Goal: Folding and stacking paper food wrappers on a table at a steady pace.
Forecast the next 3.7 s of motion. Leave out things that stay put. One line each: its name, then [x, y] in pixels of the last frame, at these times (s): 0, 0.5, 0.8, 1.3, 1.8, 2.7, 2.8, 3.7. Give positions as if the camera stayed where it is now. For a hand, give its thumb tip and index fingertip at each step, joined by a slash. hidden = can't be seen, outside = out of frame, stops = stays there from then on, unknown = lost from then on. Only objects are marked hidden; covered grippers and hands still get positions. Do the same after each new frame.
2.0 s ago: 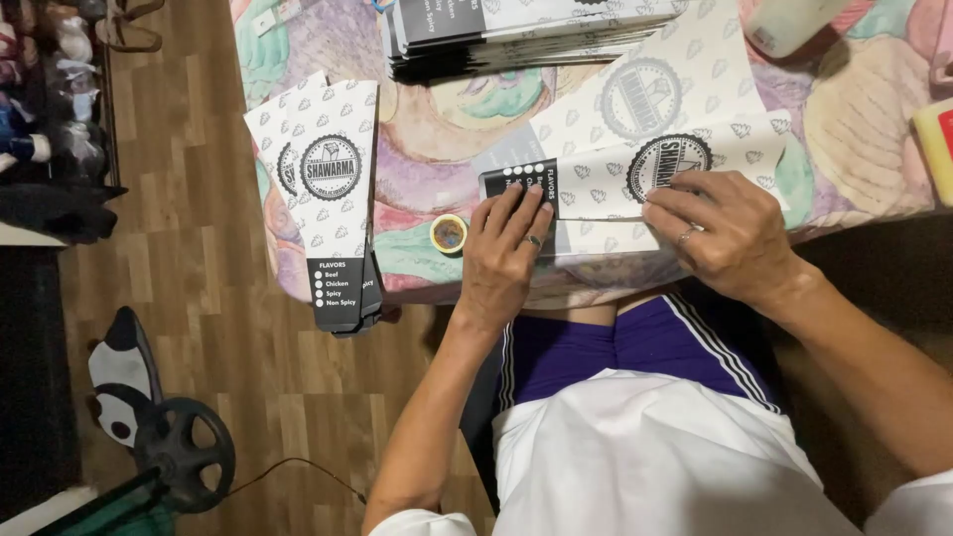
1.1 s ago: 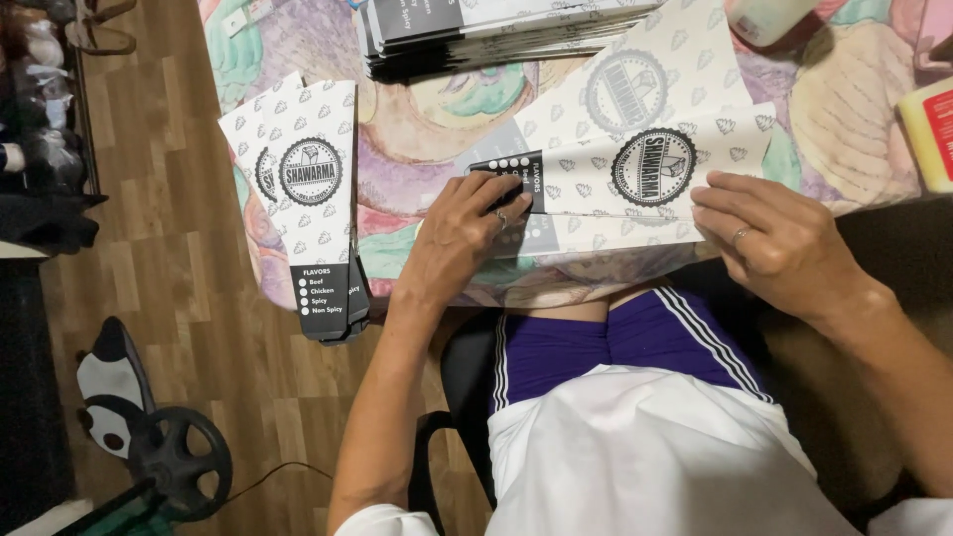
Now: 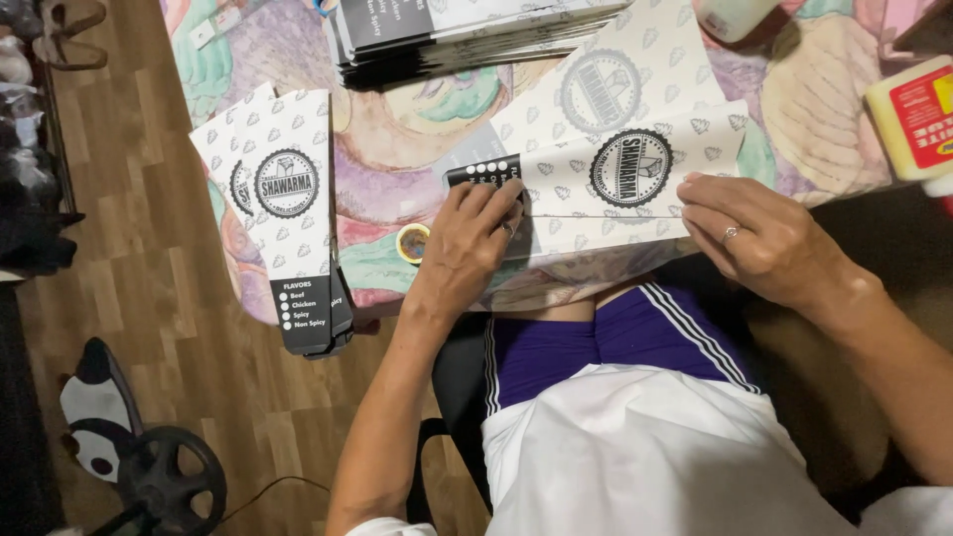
folded shawarma paper wrapper: [599, 173] [599, 172] [599, 171] [599, 173] [596, 163] [625, 154] [624, 157] [620, 166]
small yellow tape roll: [414, 243] [414, 243] [414, 243] [414, 243] [414, 243] hidden hidden [428, 184]
left hand: [522, 208]/[496, 235] [504, 216]/[538, 202] [520, 203]/[539, 204] [554, 235]/[579, 200] [619, 254]/[592, 193] [605, 233]/[611, 231] [596, 243]/[608, 247] [612, 261]/[608, 240]
right hand: [685, 222]/[690, 211] [708, 212]/[710, 207] [706, 219]/[707, 212] [676, 252]/[673, 209] [571, 220]/[556, 192] [466, 188]/[457, 174] [423, 196]/[423, 185] [431, 204]/[426, 193]

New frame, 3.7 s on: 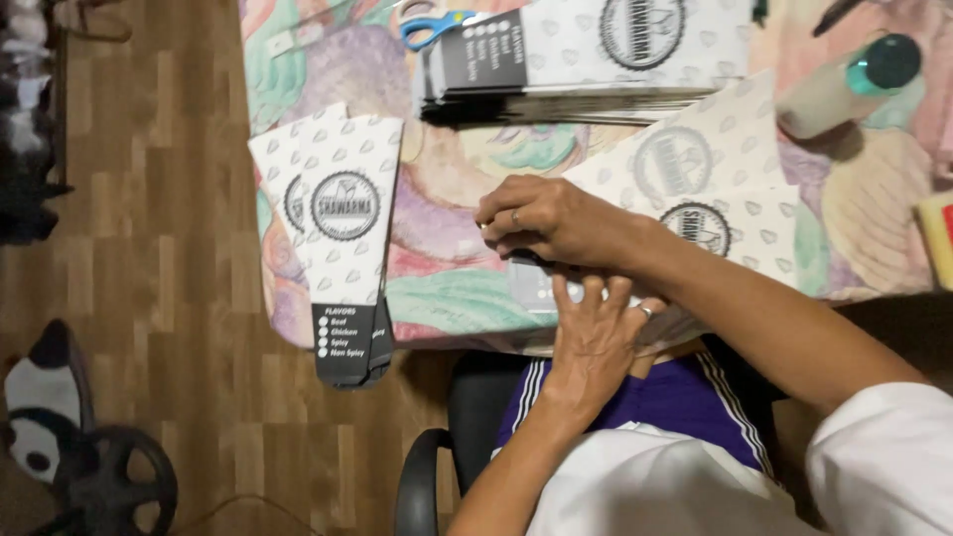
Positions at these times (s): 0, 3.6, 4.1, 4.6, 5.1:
folded shawarma paper wrapper: [677, 238] [321, 250] stops
small yellow tape roll: [491, 231] [841, 224] [839, 227] [845, 232] [845, 232]
right hand: [493, 251]/[490, 241] [820, 216]/[846, 198] [821, 220]/[845, 198] [854, 218]/[877, 210] [722, 325]/[720, 311]

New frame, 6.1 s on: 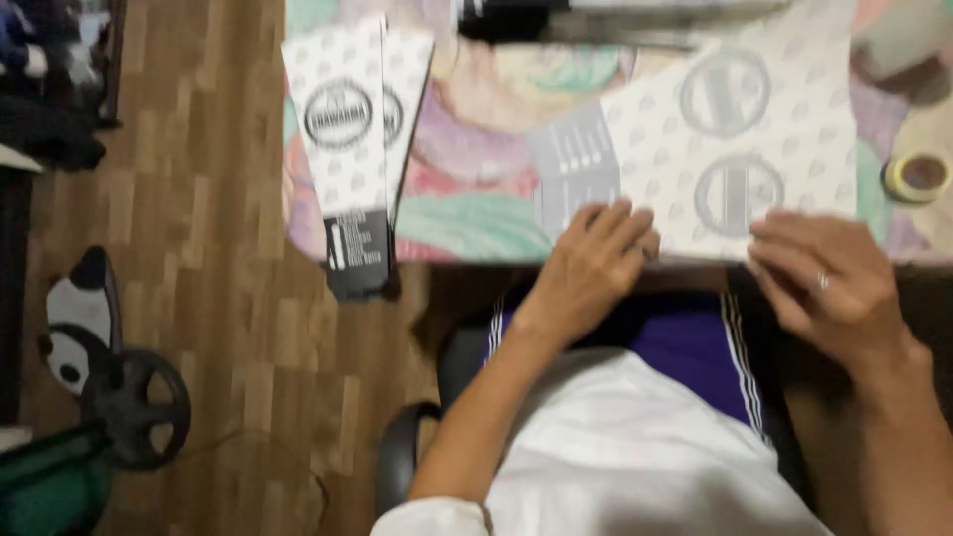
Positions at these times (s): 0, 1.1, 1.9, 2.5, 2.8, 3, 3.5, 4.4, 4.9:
stack of unfolded wrapper sheets: [707, 153] [707, 153] [707, 153] [707, 153] [707, 153] [701, 158] [692, 161] [724, 126] [700, 189]
left hand: [638, 237]/[644, 243] [442, 260]/[434, 252] [435, 290]/[446, 322] [528, 272]/[517, 262] [530, 224]/[518, 209] [508, 209]/[496, 176] [548, 216]/[504, 168] [522, 201]/[510, 186] [533, 225]/[524, 214]
right hand: [748, 252]/[753, 247] [845, 243]/[859, 192] [858, 282]/[878, 271] [741, 264]/[755, 238] [729, 271]/[776, 202] [774, 247]/[853, 180] [792, 209]/[843, 199] [794, 187]/[853, 145] [774, 206]/[806, 209]

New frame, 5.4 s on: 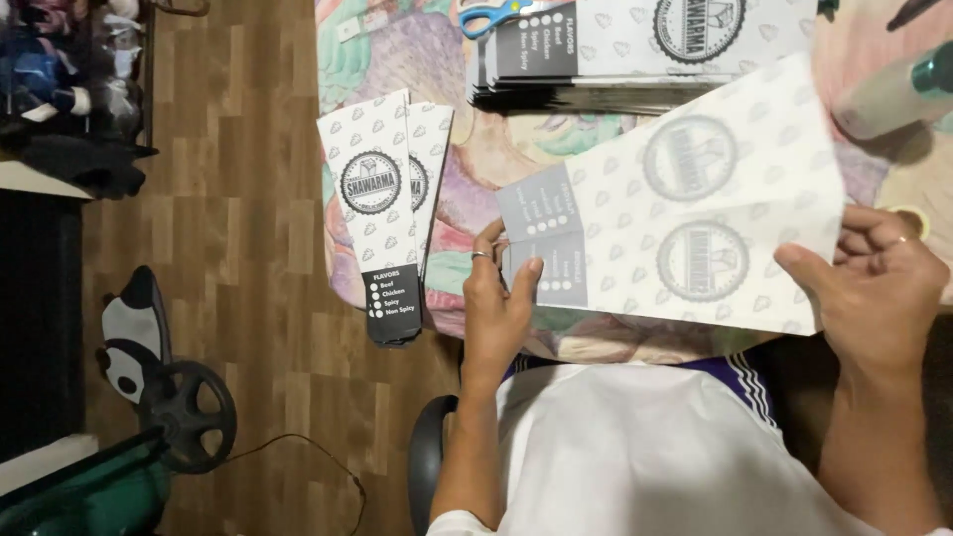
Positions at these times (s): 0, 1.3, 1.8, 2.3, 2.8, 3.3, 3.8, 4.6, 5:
left hand: [534, 260]/[514, 232] [619, 286]/[621, 286] [623, 294]/[625, 285] [635, 300]/[628, 290] [632, 297]/[627, 293] [629, 305]/[625, 292] [622, 286]/[621, 287] [596, 294]/[596, 288] [558, 295]/[559, 290]
right hand: [781, 245]/[825, 214] [668, 296]/[671, 282] [670, 292]/[670, 280] [671, 283]/[674, 284] [671, 277]/[678, 282] [671, 280]/[676, 283] [673, 288]/[675, 287] [648, 298]/[636, 293] [652, 302]/[639, 291]

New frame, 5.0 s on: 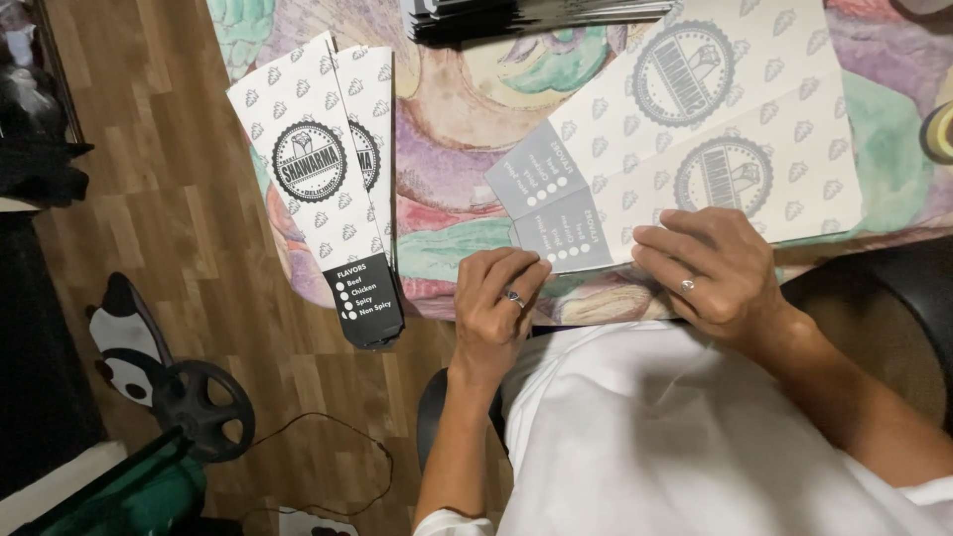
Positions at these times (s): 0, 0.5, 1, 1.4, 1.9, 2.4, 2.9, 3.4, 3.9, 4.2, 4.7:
left hand: [544, 270]/[545, 266] [540, 264]/[541, 267] [538, 249]/[533, 262] [538, 246]/[531, 258] [538, 258]/[543, 252] [582, 294]/[593, 255] [589, 300]/[639, 251] [573, 285]/[673, 241] stops
right hand: [656, 267]/[638, 253] [647, 249]/[639, 247] [636, 232]/[647, 243] [635, 234]/[646, 245] [635, 228]/[644, 238] [700, 233]/[704, 230] [696, 230]/[705, 230] [726, 225]/[747, 225] [734, 216]/[752, 214] [770, 222]/[782, 217] [772, 218]/[800, 203]

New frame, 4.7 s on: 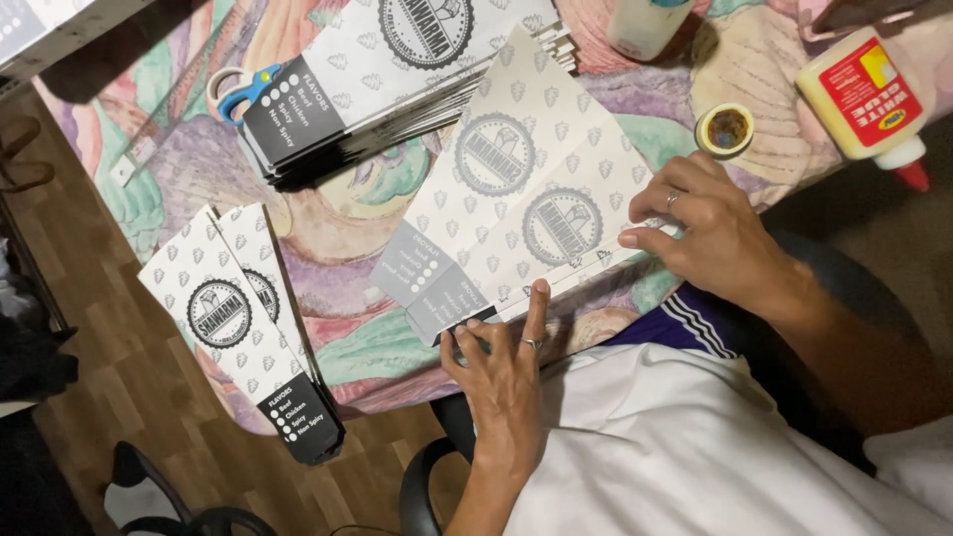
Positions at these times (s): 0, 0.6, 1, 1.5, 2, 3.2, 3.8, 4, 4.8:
small yellow tape roll: [725, 131] [676, 176] [647, 242] [657, 224] [579, 261] hidden hidden hidden [340, 361]
open shawarma paper wrapper: [517, 208] [519, 206] [520, 211] [518, 207] [516, 202] [509, 206] [511, 204] [509, 206] [494, 223]
left hand: [485, 346]/[537, 287] [493, 348]/[536, 283] [501, 346]/[535, 286] [496, 344]/[535, 286] [516, 342]/[534, 290] [504, 311]/[468, 310] [482, 319]/[453, 321] [387, 327]/[353, 325] [421, 338]/[437, 360]
right hand: [624, 236]/[637, 219] [657, 192]/[671, 187] [643, 249]/[644, 235] [650, 230]/[659, 221] [583, 273]/[588, 258] [553, 282]/[547, 288] [550, 278]/[546, 285] [549, 278]/[545, 287] [534, 289]/[528, 284]

